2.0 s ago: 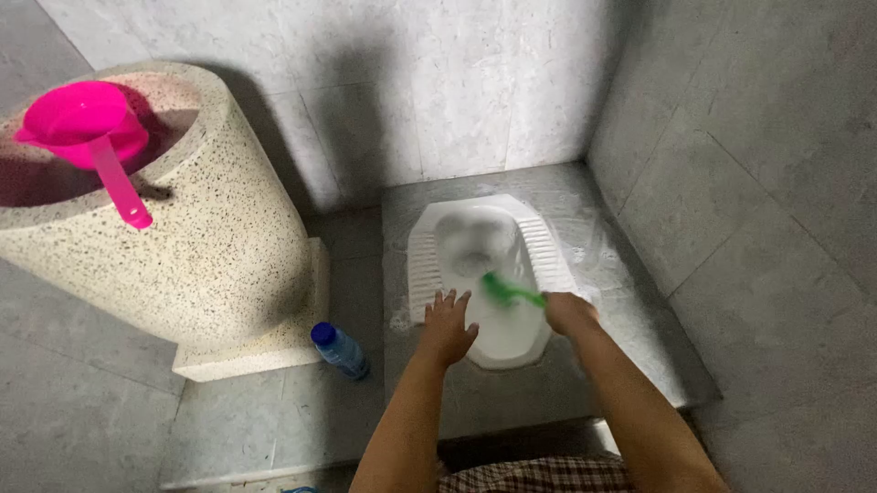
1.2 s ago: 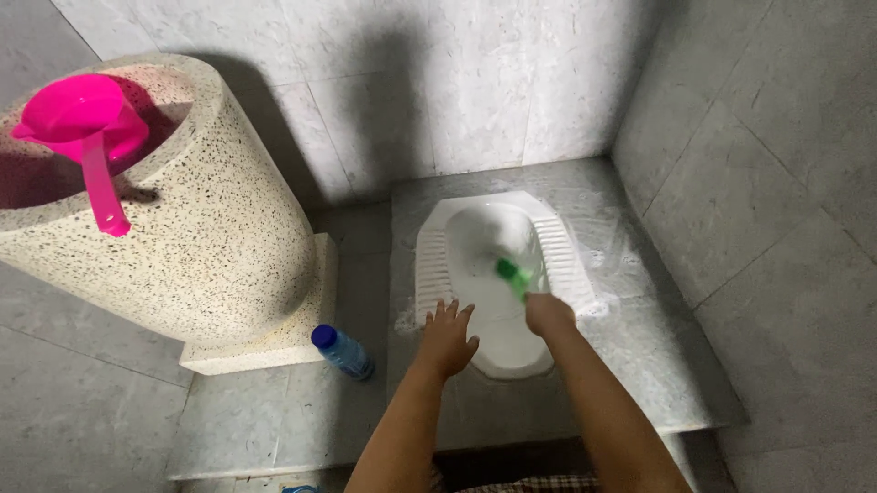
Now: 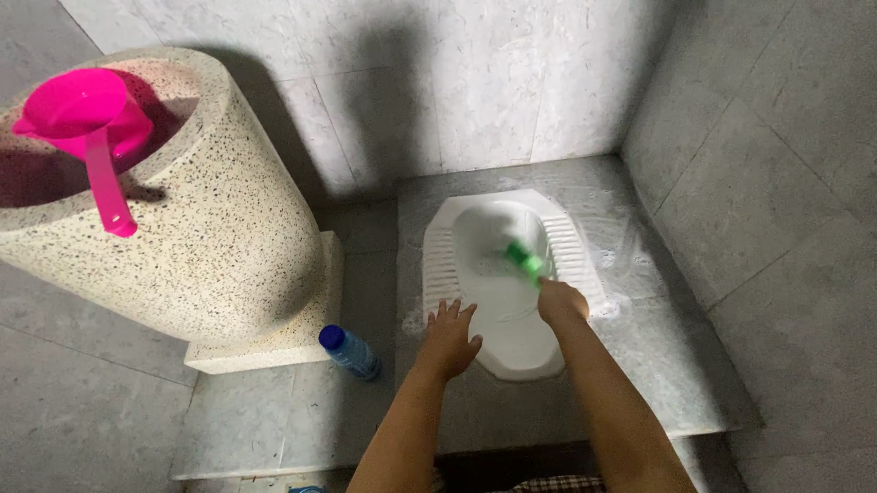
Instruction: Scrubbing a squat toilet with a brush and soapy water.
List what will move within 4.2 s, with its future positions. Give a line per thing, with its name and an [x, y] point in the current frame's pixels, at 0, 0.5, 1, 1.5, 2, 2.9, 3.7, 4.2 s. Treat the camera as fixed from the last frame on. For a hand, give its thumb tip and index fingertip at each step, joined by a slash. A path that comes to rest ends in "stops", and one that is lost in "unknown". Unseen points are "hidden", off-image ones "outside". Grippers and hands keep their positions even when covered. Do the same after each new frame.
green toilet brush: [530, 268] [538, 281] [498, 311] [491, 307] [509, 321] [542, 313] [548, 302] [537, 307]
right hand: [552, 295]/[542, 279] [571, 315]/[562, 291] [523, 337]/[524, 316] [518, 337]/[517, 322] [544, 342]/[541, 333] [573, 338]/[568, 321] [583, 335]/[580, 314] [553, 336]/[554, 322]

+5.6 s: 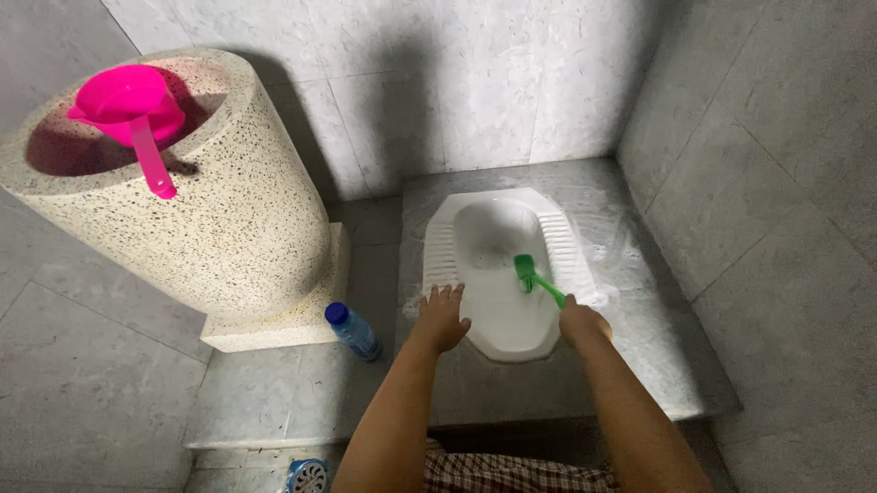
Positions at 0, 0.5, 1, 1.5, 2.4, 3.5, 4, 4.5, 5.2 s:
green toilet brush: [541, 282] [528, 291] [524, 293] [539, 275] [536, 269] [521, 287] [524, 301] [521, 302] [533, 307]
right hand: [568, 311]/[573, 300] [562, 312]/[555, 298] [551, 307]/[548, 311] [565, 312]/[561, 287] [550, 300]/[557, 286] [555, 316]/[545, 292] [558, 316]/[550, 308] [550, 316]/[548, 314] [552, 315]/[553, 319]

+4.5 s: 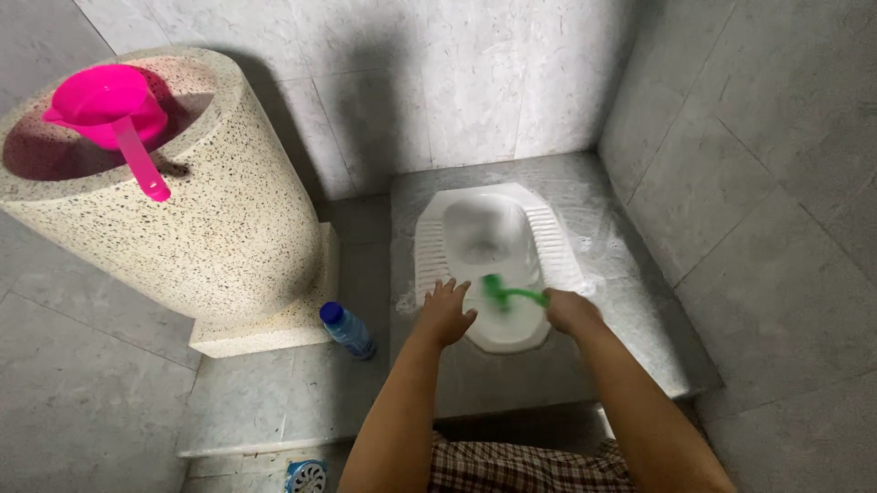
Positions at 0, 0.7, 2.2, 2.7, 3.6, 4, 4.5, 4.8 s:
green toilet brush: [518, 292] [530, 295] [513, 298] [516, 296] [519, 239] [530, 267] [557, 292] [550, 262]
left hand: [474, 313]/[467, 282] [475, 312]/[469, 282] [494, 320]/[487, 325] [505, 315]/[506, 330] [521, 253]/[525, 267] [532, 327]/[520, 314] [544, 351]/[529, 326] [541, 325]/[519, 295]
right hand: [547, 305]/[544, 303] [549, 303]/[549, 307] [571, 310]/[578, 304] [572, 319]/[581, 312] [558, 298]/[563, 299] [575, 297]/[580, 295] [582, 305]/[592, 298] [574, 304]/[579, 301]

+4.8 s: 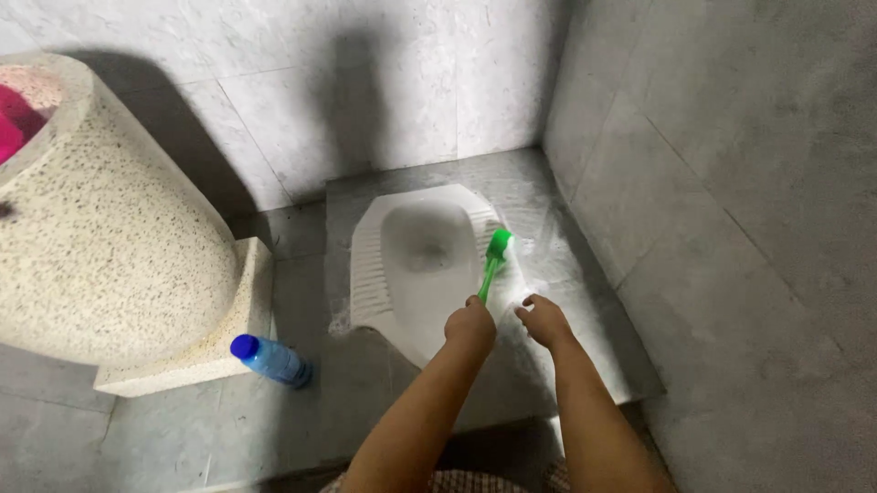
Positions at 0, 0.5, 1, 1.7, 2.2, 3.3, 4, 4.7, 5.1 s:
green toilet brush: [492, 267] [481, 235] [475, 301] [498, 271] [494, 271] [477, 233] [394, 226] [386, 306] [433, 359]
left hand: [485, 333]/[463, 303] [474, 271]/[470, 279] [465, 349]/[451, 343] [482, 322]/[469, 303] [469, 337]/[462, 320] [464, 285]/[451, 268] [392, 268]/[380, 265] [378, 354]/[373, 349] [406, 397]/[397, 398]
right hand: [516, 310]/[523, 305] [520, 308]/[528, 304] [522, 306]/[530, 299] [509, 308]/[517, 304] [507, 293]/[512, 291] [496, 297]/[500, 297] [461, 286]/[460, 288] [451, 302]/[459, 296] [506, 316]/[516, 305]

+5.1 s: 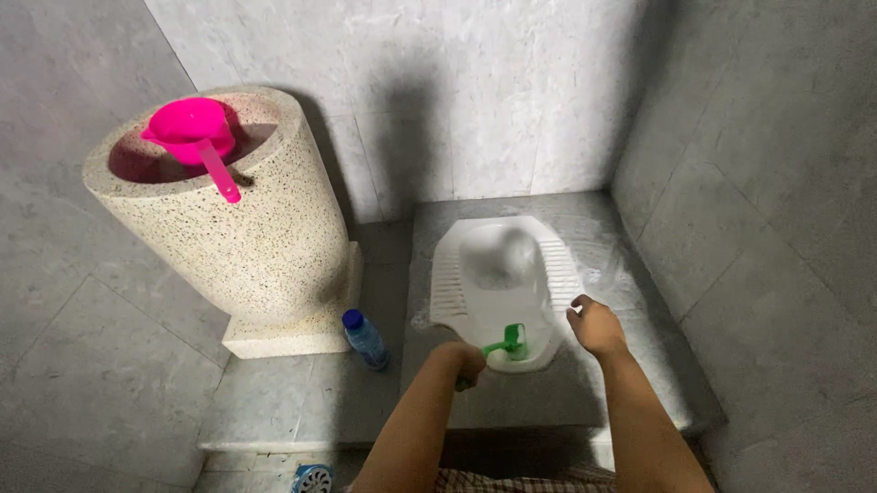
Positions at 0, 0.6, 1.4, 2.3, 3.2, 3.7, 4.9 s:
green toilet brush: [497, 346] [519, 309] [509, 344] [550, 315] [540, 267] [484, 240] [454, 328]
left hand: [471, 375]/[463, 375] [513, 360]/[500, 361] [485, 393]/[478, 387] [522, 373]/[527, 346] [521, 309]/[508, 294] [479, 272]/[472, 273] [466, 365]/[471, 361]
right hand: [568, 311]/[576, 305] [556, 311]/[562, 307] [559, 311]/[567, 305] [585, 321]/[592, 317] [570, 324]/[575, 323] [554, 316]/[558, 314] [453, 337]/[458, 333]

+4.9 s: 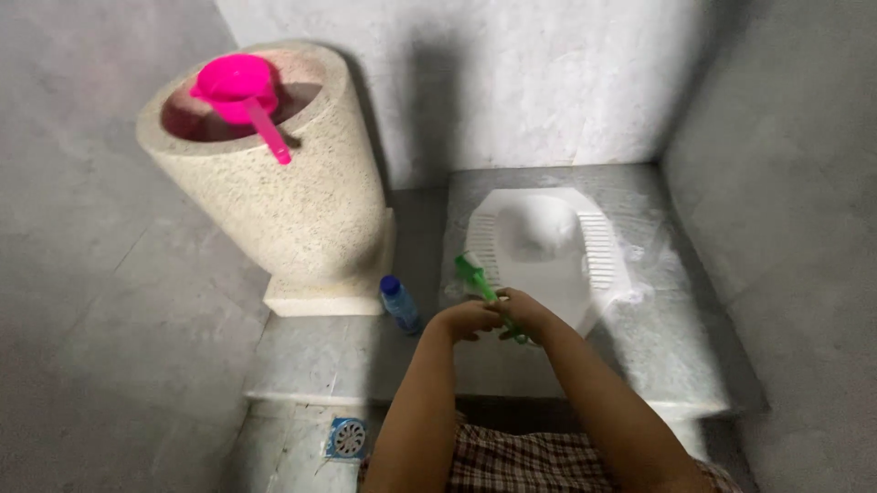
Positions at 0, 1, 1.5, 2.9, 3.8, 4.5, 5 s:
green toilet brush: [488, 293] [660, 276] [654, 269] [647, 261] [664, 265] [629, 246] [622, 242]
left hand: [498, 330]/[503, 326] [587, 333]/[580, 303] [582, 331]/[577, 295] [577, 334]/[575, 297] [569, 335]/[568, 301] [561, 332]/[560, 300] [554, 332]/[551, 300]
right hand: [489, 301]/[493, 299] [663, 309]/[666, 309] [661, 298]/[671, 298] [650, 302]/[666, 296] [657, 300]/[680, 291] [643, 284]/[651, 272] [638, 276]/[645, 261]

